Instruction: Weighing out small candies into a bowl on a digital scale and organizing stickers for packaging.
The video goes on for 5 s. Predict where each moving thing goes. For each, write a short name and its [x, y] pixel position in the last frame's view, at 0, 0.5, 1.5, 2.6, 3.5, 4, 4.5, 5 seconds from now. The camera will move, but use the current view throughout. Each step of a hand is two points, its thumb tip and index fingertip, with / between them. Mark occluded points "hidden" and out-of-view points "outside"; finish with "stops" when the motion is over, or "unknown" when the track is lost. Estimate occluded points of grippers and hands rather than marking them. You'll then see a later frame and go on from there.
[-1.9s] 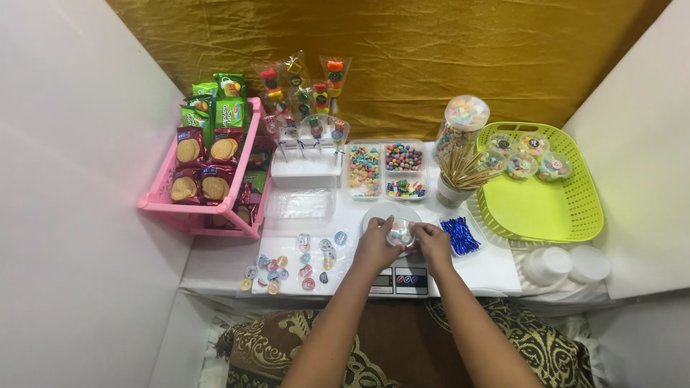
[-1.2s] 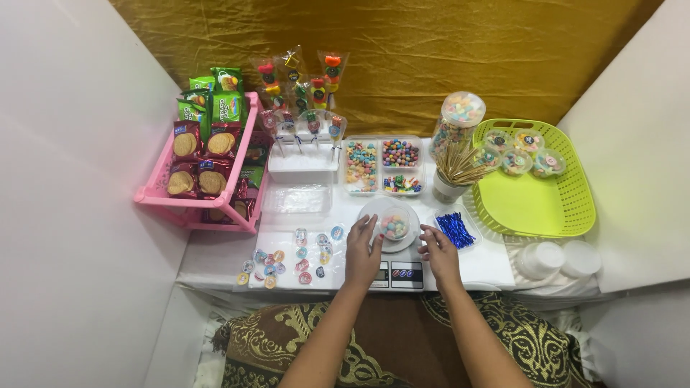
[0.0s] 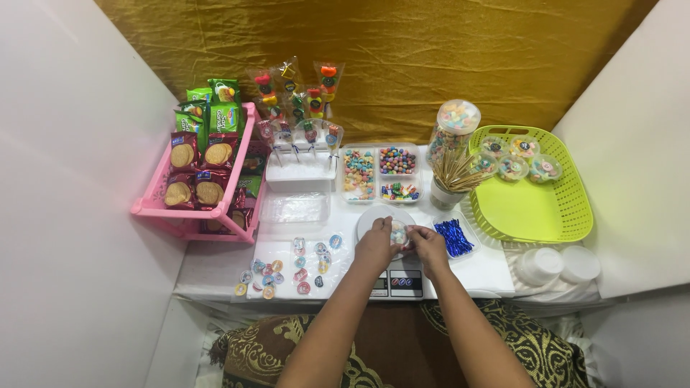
left hand: [401, 247]/[388, 219] [401, 248]/[388, 219] [400, 244]/[390, 212] [399, 246]/[391, 217] [403, 244]/[391, 213] [378, 258]/[362, 235] [365, 264]/[352, 246] [367, 267]/[356, 245]
right hand: [408, 229]/[407, 227] [406, 230]/[406, 229] [411, 229]/[408, 226] [409, 232]/[407, 229] [408, 228]/[406, 227] [417, 249]/[416, 242] [424, 262]/[424, 253] [424, 264]/[422, 256]

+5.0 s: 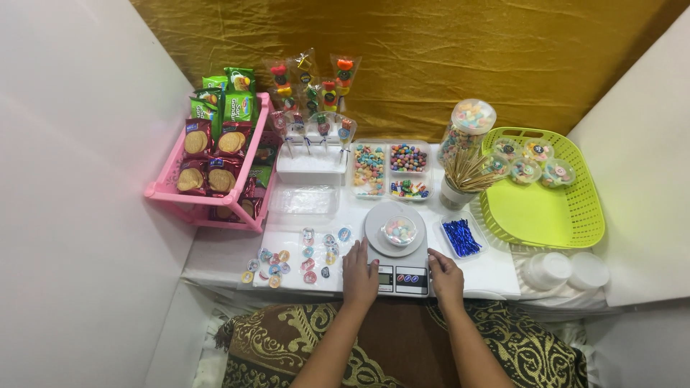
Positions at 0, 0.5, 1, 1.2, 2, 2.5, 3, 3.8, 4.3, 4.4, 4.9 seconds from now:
left hand: [375, 260]/[365, 239] [373, 259]/[362, 239] [316, 236]/[311, 223] [323, 243]/[316, 230] [378, 275]/[370, 251] [328, 255]/[316, 243] [334, 262]/[325, 256] [325, 257]/[326, 255] [329, 260]/[324, 251] [330, 261]/[323, 248] [333, 263]/[320, 245]
right hand: [431, 260]/[430, 252] [433, 259]/[431, 251] [434, 258]/[431, 251] [433, 258]/[430, 251] [431, 257]/[427, 250] [431, 258]/[427, 251] [429, 257]/[426, 250] [428, 258]/[426, 249] [358, 270]/[352, 258] [350, 263]/[343, 252] [336, 253]/[333, 249]

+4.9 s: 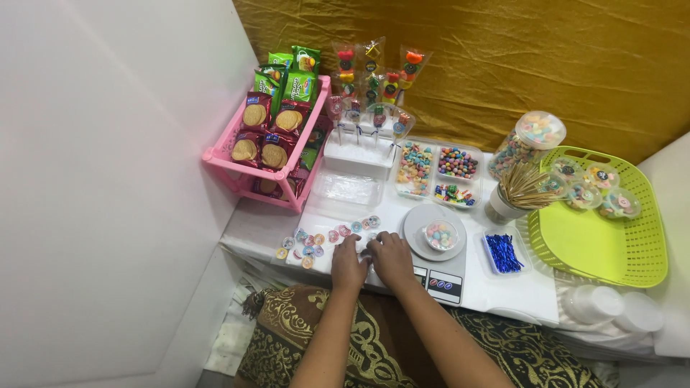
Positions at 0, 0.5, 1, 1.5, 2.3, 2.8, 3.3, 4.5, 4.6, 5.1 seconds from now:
round pale sticker: hidden hidden [394, 262] [407, 267] [426, 260] [450, 256] [442, 239] stops
left hand: [368, 261]/[358, 241] [370, 261]/[356, 231] [385, 253]/[380, 231] [402, 267]/[404, 259] [380, 249]/[380, 243] [388, 248]/[387, 238] [435, 242]/[439, 229] [434, 243]/[437, 234] [433, 243]/[438, 233] [438, 240]/[431, 234]
right hand: [374, 252]/[371, 248] [379, 254]/[376, 251] [401, 262]/[399, 258] [413, 262]/[411, 260] [433, 260]/[430, 256] [456, 260]/[457, 250] [448, 242]/[448, 232] [446, 244]/[445, 235] [448, 247]/[445, 234] [439, 249]/[447, 232]

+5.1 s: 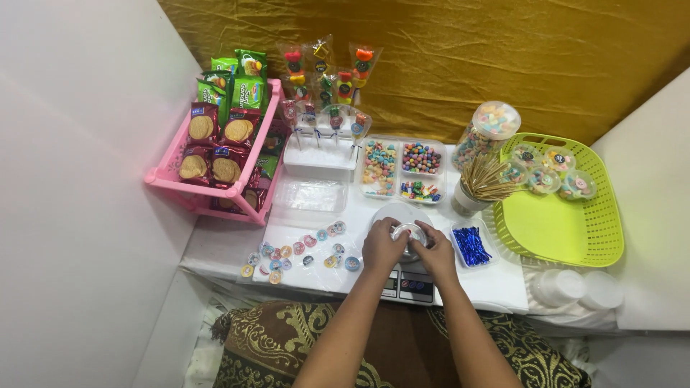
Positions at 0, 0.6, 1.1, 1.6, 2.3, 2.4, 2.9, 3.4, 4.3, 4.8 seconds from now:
left hand: [404, 234]/[398, 228] [406, 236]/[399, 226] [398, 243]/[399, 226] [414, 253]/[399, 214] [416, 254]/[401, 217] [415, 252]/[400, 218] [412, 249]/[401, 217] [413, 251]/[405, 219] [415, 255]/[405, 222] [412, 256]/[397, 231]
right hand: [408, 242]/[414, 224] [421, 234]/[416, 224] [423, 229]/[418, 224] [425, 243]/[411, 230] [423, 239]/[405, 232] [421, 241]/[403, 238] [432, 242]/[432, 232] [424, 237]/[425, 233] [422, 230]/[422, 234] [426, 240]/[424, 238]

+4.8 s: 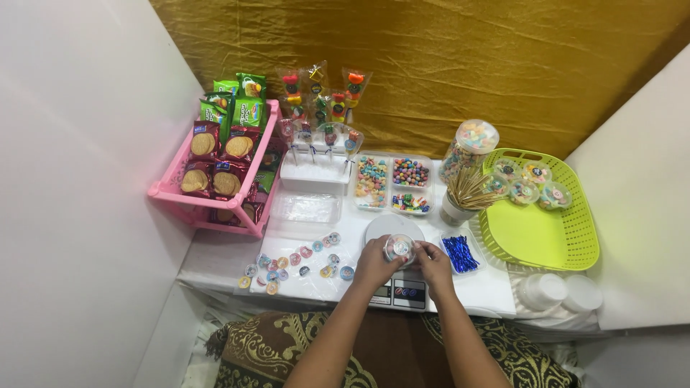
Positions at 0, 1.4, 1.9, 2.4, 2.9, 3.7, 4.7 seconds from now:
small clear lidded cup of pastel candies: [399, 249] [407, 251] [408, 251] [411, 260] [414, 264] [404, 263] [400, 254]
round pale sticker: [401, 247] hidden [410, 261] [414, 262] [415, 265] [403, 262] [399, 252]
left hand: [403, 260]/[388, 237] [403, 257]/[399, 240] [402, 252]/[399, 240] [401, 251]/[402, 246] [409, 248]/[409, 253] [401, 240]/[393, 251] [402, 267]/[395, 236]
right hand: [415, 245]/[414, 243] [410, 248]/[417, 243] [423, 242]/[417, 239] [433, 250]/[420, 250] [430, 255]/[413, 252] [414, 251]/[410, 247] [408, 261]/[407, 241]

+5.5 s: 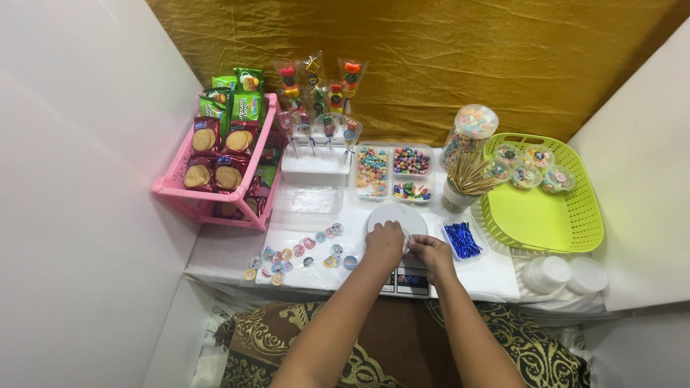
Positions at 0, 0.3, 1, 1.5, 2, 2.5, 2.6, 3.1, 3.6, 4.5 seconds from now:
small clear lidded cup of pastel candies: [401, 239] [395, 238] [394, 244] [395, 245] [397, 245] [405, 246] [410, 240] [416, 247] [409, 239] [407, 226]
round pale sticker: [396, 237] [395, 236] [393, 243] [395, 244] [397, 245] [406, 246] [412, 241] [417, 251] [410, 243] [409, 226]
left hand: [390, 250]/[392, 228] [400, 250]/[390, 220] [388, 228]/[389, 232] [389, 227]/[391, 236] [386, 229]/[389, 237] [395, 230]/[399, 228] [403, 236]/[398, 227] [406, 240]/[410, 232] [398, 235]/[398, 222] [408, 237]/[407, 211]
right hand: [408, 241]/[411, 236] [409, 240]/[411, 238] [404, 244]/[406, 236] [401, 249]/[404, 235] [406, 243]/[404, 232] [418, 239]/[415, 232] [425, 235]/[422, 228] [429, 227]/[416, 238] [427, 230]/[419, 223] [426, 227]/[426, 226]

